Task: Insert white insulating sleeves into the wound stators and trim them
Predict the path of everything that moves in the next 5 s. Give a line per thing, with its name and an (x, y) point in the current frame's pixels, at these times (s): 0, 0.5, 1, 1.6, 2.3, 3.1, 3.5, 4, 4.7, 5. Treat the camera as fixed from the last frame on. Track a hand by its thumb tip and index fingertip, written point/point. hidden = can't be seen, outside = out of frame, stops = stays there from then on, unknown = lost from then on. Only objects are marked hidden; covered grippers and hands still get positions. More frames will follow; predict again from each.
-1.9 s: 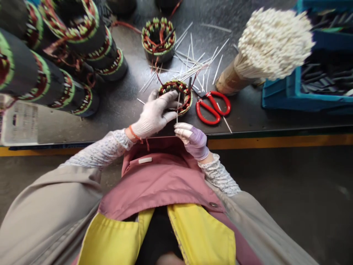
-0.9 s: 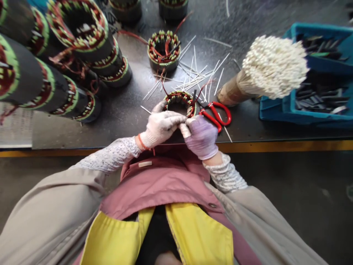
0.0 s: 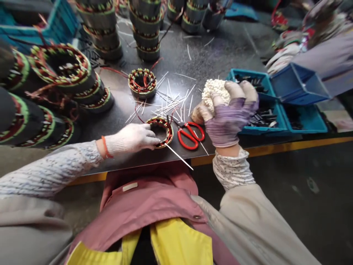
wound stator with red lead wires: (159, 132) (160, 132) (163, 131) (168, 130) (167, 130) (167, 130) (168, 129) (158, 134) (160, 134) (161, 133)
thin white insulating sleeve: (179, 157) (183, 151) (192, 140) (202, 125) (202, 126) (202, 127) (203, 129) (192, 125) (192, 111) hidden
thin white insulating sleeve: hidden hidden (181, 158) (176, 160) (173, 147) (173, 147) (180, 148) (179, 152) (189, 140) (189, 133)
right hand: (204, 108)/(210, 101) (230, 90)/(225, 84) (195, 167)/(196, 165) (183, 187)/(181, 185) (171, 155)/(173, 156) (167, 145)/(170, 147) (180, 152)/(180, 160) (206, 107)/(214, 98) (217, 96)/(218, 99) (214, 149)/(204, 149)

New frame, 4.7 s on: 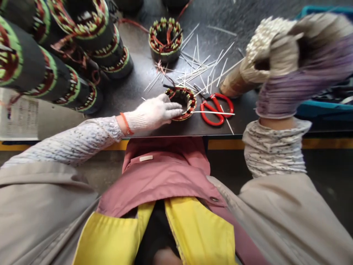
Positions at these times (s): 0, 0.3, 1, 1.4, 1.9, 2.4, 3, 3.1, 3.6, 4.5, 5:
wound stator with red lead wires: (180, 104) (182, 103) (186, 97) (186, 97) (185, 96) (184, 97) (183, 96) (183, 95) (184, 95) (184, 98) (181, 104)
thin white insulating sleeve: (213, 113) (216, 104) (226, 92) (226, 92) (226, 94) (225, 94) (224, 94) (224, 92) (225, 92) (234, 60) (220, 109)
thin white insulating sleeve: hidden (242, 95) (189, 130) (189, 128) (187, 119) (188, 120) (185, 117) (187, 117) (187, 115) (190, 102) (191, 136)
left hand: (171, 120)/(182, 112) (176, 117)/(185, 112) (182, 115)/(189, 104) (183, 114)/(189, 105) (183, 112)/(185, 94) (182, 111)/(187, 98) (180, 109)/(186, 98) (182, 109)/(187, 104) (184, 109)/(188, 109) (183, 117)/(189, 115) (176, 122)/(178, 113)
right hand: (283, 29)/(282, 37) (260, 107)/(240, 112) (191, 154)/(191, 153) (192, 152)/(192, 151) (190, 140)/(190, 139) (189, 132)/(190, 133) (183, 120)/(184, 122) (186, 121)/(187, 123) (185, 118)/(186, 122) (198, 81)/(188, 99) (212, 116)/(216, 95)

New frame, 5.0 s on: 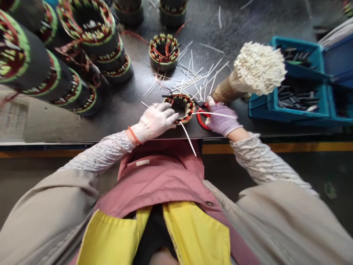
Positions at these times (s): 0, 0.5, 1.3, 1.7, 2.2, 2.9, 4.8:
wound stator with red lead wires: (179, 109) (174, 113) (173, 112) (175, 107) (171, 107) outside hidden
red-handled scissors: (205, 114) (204, 139) (208, 134) (208, 130) (207, 127) (208, 119) (211, 115)
left hand: (175, 125)/(177, 117) (174, 129)/(174, 121) (170, 127)/(171, 120) (174, 125)/(185, 117) (177, 123)/(189, 111) (127, 18)/outside unknown
right hand: (207, 121)/(210, 103) (197, 141)/(197, 127) (203, 134)/(203, 121) (203, 127)/(203, 116) (203, 123)/(200, 115) (204, 120)/(204, 110) (276, 96)/(275, 95)

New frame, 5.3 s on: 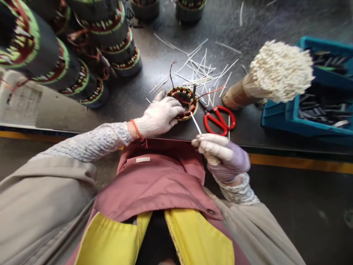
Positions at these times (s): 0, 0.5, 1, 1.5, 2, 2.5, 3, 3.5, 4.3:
thin white insulating sleeve: (196, 124) (185, 134) (183, 124) (183, 123) (183, 123) (188, 128) (193, 110) (189, 141) (193, 146)
right hand: (201, 151)/(199, 147) (186, 162)/(183, 159) (184, 128)/(184, 130) (181, 124)/(183, 128) (181, 123)/(182, 128) (185, 129)/(190, 133) (216, 100)/(210, 109) (181, 120)/(178, 109) (184, 120)/(171, 116)

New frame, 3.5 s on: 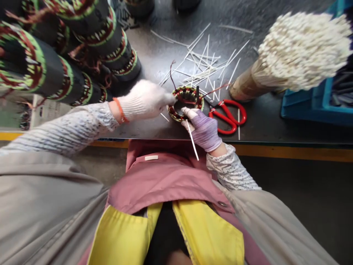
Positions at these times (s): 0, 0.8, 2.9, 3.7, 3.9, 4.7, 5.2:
wound stator with red lead wires: (185, 104) (183, 104) (183, 101) (184, 100) (183, 100) (181, 99) (182, 97)
thin white insulating sleeve: (192, 140) (197, 146) (228, 103) (228, 104) (228, 103) (227, 105) (230, 102)
thin white insulating sleeve: hidden hidden (199, 125) (188, 132) (187, 131) (183, 121) (189, 112)
left hand: (162, 105)/(167, 104) (166, 114)/(170, 113) (179, 117)/(186, 112) (182, 118)/(183, 116) (180, 117)/(184, 112) (185, 115)/(188, 115) (184, 116)/(188, 115)
right hand: (183, 119)/(180, 107) (187, 118)/(173, 116) (208, 142)/(208, 137) (192, 158)/(187, 154) (192, 157)/(187, 153) (182, 125)/(184, 128) (180, 123)/(185, 124)

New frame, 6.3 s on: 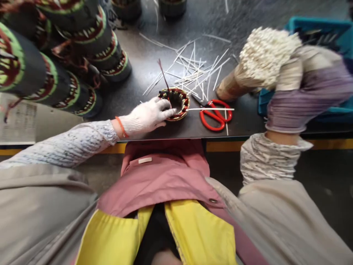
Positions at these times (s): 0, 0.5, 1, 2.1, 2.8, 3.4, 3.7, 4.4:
thin white insulating sleeve: (210, 109) (208, 109) (214, 97) (219, 93) (220, 94) (221, 98) stops
thin white insulating sleeve: hidden hidden (200, 124) (189, 131) (180, 110) (181, 120) (184, 121) (184, 115)
left hand: (165, 122)/(176, 112) (166, 119)/(176, 112) (169, 121)/(179, 110) (176, 119)/(182, 108) (179, 118)/(180, 99) (179, 116)/(179, 100) (180, 116)/(183, 114) (179, 118)/(182, 116)

